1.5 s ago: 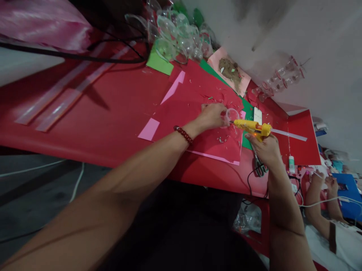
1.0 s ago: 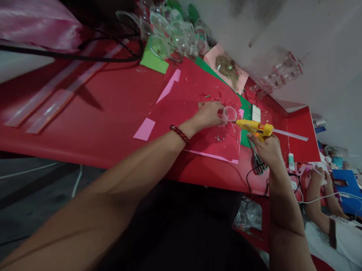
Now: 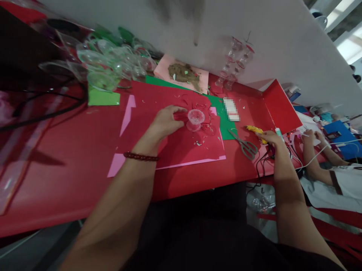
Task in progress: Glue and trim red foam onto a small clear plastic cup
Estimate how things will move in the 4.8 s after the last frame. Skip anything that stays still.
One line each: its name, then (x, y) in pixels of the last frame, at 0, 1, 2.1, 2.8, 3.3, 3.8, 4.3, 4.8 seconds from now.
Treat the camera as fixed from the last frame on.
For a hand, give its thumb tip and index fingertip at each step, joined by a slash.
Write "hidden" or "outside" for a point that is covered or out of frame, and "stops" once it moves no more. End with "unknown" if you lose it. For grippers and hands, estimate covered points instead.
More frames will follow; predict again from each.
hourglass-shaped clear plastic cup: (195, 120) (195, 120) (195, 120) (201, 123) (202, 124) (202, 124) (205, 122) (205, 123)
left hand: (183, 124)/(187, 115) (190, 115)/(193, 108) (154, 92)/(166, 99) (196, 125)/(187, 109) (197, 126)/(192, 109) (197, 126)/(193, 108) (197, 128)/(202, 113) (199, 129)/(198, 114)
right hand: (255, 134)/(259, 139) (202, 112)/(203, 113) (188, 127)/(187, 107) (230, 109)/(222, 114) (203, 122)/(203, 119) (207, 120)/(205, 122) stops

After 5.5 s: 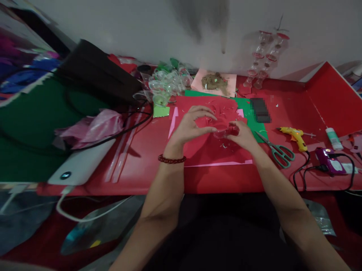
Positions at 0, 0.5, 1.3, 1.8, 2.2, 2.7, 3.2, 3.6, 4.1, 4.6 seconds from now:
hourglass-shaped clear plastic cup: (222, 132) (223, 133) (223, 133) (223, 132) (222, 128) stops
red foam circle: (221, 125) (223, 125) (223, 124) (222, 123) (221, 119) (217, 119) (219, 118) stops
small clear plastic cup: hidden hidden hidden hidden hidden hidden hidden (182, 71) (219, 77) (224, 79)
left hand: (218, 129)/(215, 121) (218, 119)/(217, 123) (218, 125)/(217, 127) (219, 124)/(217, 126) (220, 125)/(219, 127) (221, 127)/(220, 130) stops
right hand: (225, 135)/(227, 125) (220, 134)/(224, 132) (219, 135)/(221, 134) (226, 135)/(222, 131) (233, 94)/(233, 98) (176, 87)/(172, 82) (168, 101)/(156, 97) (186, 80)/(182, 71) (222, 77)/(220, 74) unknown

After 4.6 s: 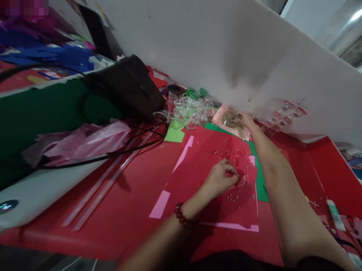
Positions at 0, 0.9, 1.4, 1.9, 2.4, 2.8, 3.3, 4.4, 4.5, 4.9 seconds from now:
hourglass-shaped clear plastic cup: (240, 180) (240, 183) (235, 185) (232, 186) (232, 183) (238, 183) (243, 179) (237, 180) (236, 180) (233, 179)
small clear plastic cup: (244, 124) (262, 141) (255, 179) (248, 176) (245, 170) (255, 172) (258, 175) (243, 131) stops
left hand: (235, 177)/(236, 180) (237, 173)/(236, 177) (238, 174)/(237, 178) (238, 174)/(237, 178) (239, 174)/(238, 176) (238, 173)/(238, 176) (246, 187)/(242, 156) (240, 181)/(236, 160) (238, 181)/(237, 161) (233, 180)/(234, 161)

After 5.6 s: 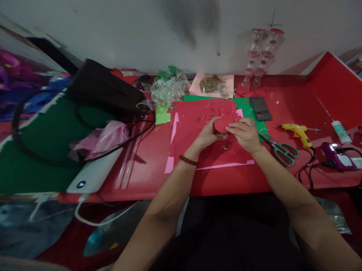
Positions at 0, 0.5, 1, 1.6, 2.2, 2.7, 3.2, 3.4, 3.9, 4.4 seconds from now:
hourglass-shaped clear plastic cup: (221, 134) (224, 133) (224, 133) (224, 133) (220, 133) (222, 134) (225, 130) (229, 127) (225, 132) (228, 131)
red foam circle: (222, 126) (224, 124) (224, 124) (224, 124) (219, 127) (222, 127) (224, 132) (225, 137) (224, 143) (229, 142)
left hand: (227, 138)/(224, 118) (221, 126)/(223, 115) (224, 135)/(229, 127) (189, 109)/(202, 116) (226, 136)/(221, 133) (227, 135)/(222, 132) (231, 134)/(226, 130) (223, 121)/(227, 118) (220, 121)/(221, 120) (221, 120)/(223, 122)
right hand: (231, 129)/(223, 130) (229, 130)/(222, 130) (235, 130)/(231, 121) (239, 120)/(238, 130) (228, 138)/(211, 120) (232, 136)/(218, 117) (230, 125)/(225, 124) (236, 119)/(233, 119) (231, 123)/(231, 122) (231, 124)/(231, 124)

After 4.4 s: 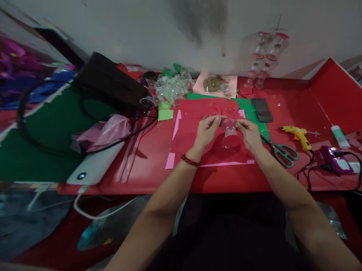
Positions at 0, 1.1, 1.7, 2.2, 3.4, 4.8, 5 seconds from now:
red foam circle: (231, 141) (240, 139) (226, 142) hidden (218, 122) (220, 125) (228, 115)
left hand: (224, 119)/(226, 121) (224, 123)/(226, 124) (224, 122)/(226, 125) (222, 122)/(225, 127) (231, 131)/(224, 109) (231, 129)/(226, 122) (230, 131)/(227, 121)
right hand: (233, 123)/(233, 124) (233, 126)/(234, 124) (232, 125)/(229, 125) (232, 125)/(229, 125) (238, 122)/(234, 121) (231, 127)/(238, 116) (239, 120)/(235, 113)

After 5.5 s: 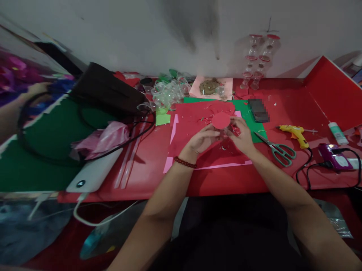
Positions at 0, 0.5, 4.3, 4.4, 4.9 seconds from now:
hourglass-shaped clear plastic cup: (225, 130) (223, 134) (220, 122) (217, 118) (224, 125)
red foam circle: (221, 120) (221, 127) (213, 121) (210, 117) hidden
left hand: (220, 133)/(223, 127) (222, 130)/(221, 121) (225, 127)/(216, 111) (226, 128)/(211, 107) (227, 129)/(217, 110)
right hand: (223, 130)/(224, 125) (229, 126)/(225, 123) unknown

